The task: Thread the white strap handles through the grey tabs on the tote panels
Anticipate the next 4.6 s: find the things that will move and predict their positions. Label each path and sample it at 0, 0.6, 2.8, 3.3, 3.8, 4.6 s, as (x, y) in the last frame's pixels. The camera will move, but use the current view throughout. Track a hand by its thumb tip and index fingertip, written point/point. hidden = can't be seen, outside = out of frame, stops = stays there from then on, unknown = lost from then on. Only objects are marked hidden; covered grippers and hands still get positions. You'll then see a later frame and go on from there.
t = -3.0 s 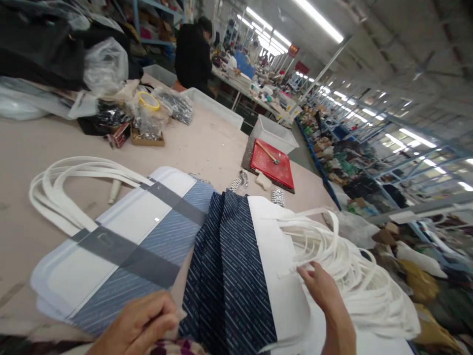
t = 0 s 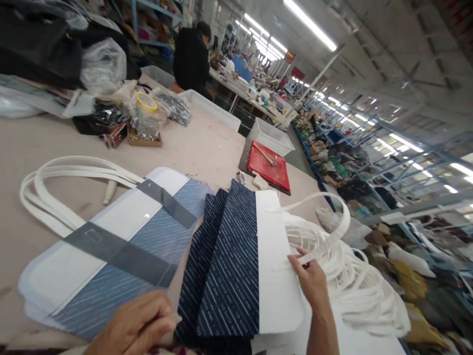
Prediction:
navy and white tote panel with strap handle: (250, 264) (228, 263) (228, 263) hidden hidden hidden
navy and white tote panel with strap handle: (120, 251) (120, 251) (156, 238) (249, 268) (238, 258) (238, 258)
thin strip of tape: hidden (154, 305) hidden (164, 309) (148, 315) hidden
right hand: (292, 258)/(296, 258) (163, 306)/(156, 312) (143, 205)/(132, 202) (290, 264)/(291, 261) (155, 319)/(149, 322) (146, 222)/(145, 227)

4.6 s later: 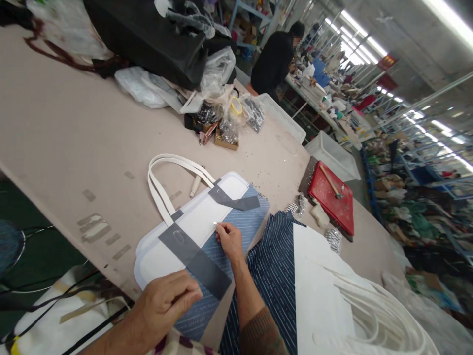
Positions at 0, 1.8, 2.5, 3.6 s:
navy and white tote panel with strap handle: (200, 251) (308, 326) (291, 287) (291, 287)
right hand: (219, 226)/(215, 229) outside/(385, 345) (243, 349)/(235, 353) (215, 216)/(217, 213)

